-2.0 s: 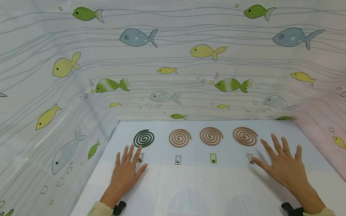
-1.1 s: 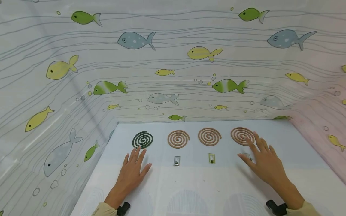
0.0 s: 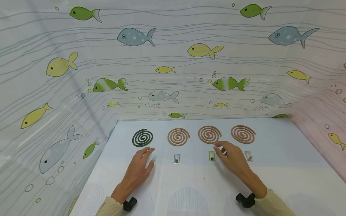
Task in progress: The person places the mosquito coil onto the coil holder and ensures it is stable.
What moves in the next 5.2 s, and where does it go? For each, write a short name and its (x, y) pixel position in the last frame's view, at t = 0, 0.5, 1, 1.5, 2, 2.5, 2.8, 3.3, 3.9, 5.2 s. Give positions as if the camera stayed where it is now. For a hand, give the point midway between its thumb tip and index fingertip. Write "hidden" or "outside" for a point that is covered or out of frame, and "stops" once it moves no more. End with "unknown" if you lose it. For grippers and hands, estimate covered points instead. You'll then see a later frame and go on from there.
left hand: (150, 156) (150, 154) (149, 152) (146, 150) (141, 148) (135, 145) (132, 144) (130, 140) stops
right hand: (212, 147) (198, 148) (187, 148) (178, 148) (171, 148) (163, 147) (161, 146) (151, 146) (146, 145) (147, 140)

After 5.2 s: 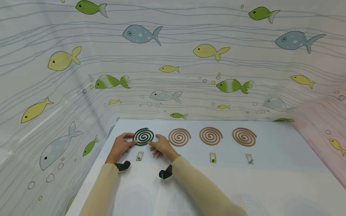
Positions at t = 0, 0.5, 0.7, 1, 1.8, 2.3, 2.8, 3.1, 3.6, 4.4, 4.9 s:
dark green mosquito coil: (143, 137) (144, 138) (144, 139) (144, 139) (143, 136) (142, 138) (141, 140) (141, 142) (141, 144) (142, 150) (142, 151)
left hand: (131, 138) (131, 139) (132, 140) (132, 140) (132, 139) (132, 141) (131, 139) (131, 142) (131, 144) (131, 150) (132, 152)
right hand: (149, 140) (147, 138) (147, 137) (147, 138) (146, 135) (146, 136) (141, 142) (141, 143) (142, 145) (141, 152) (142, 154)

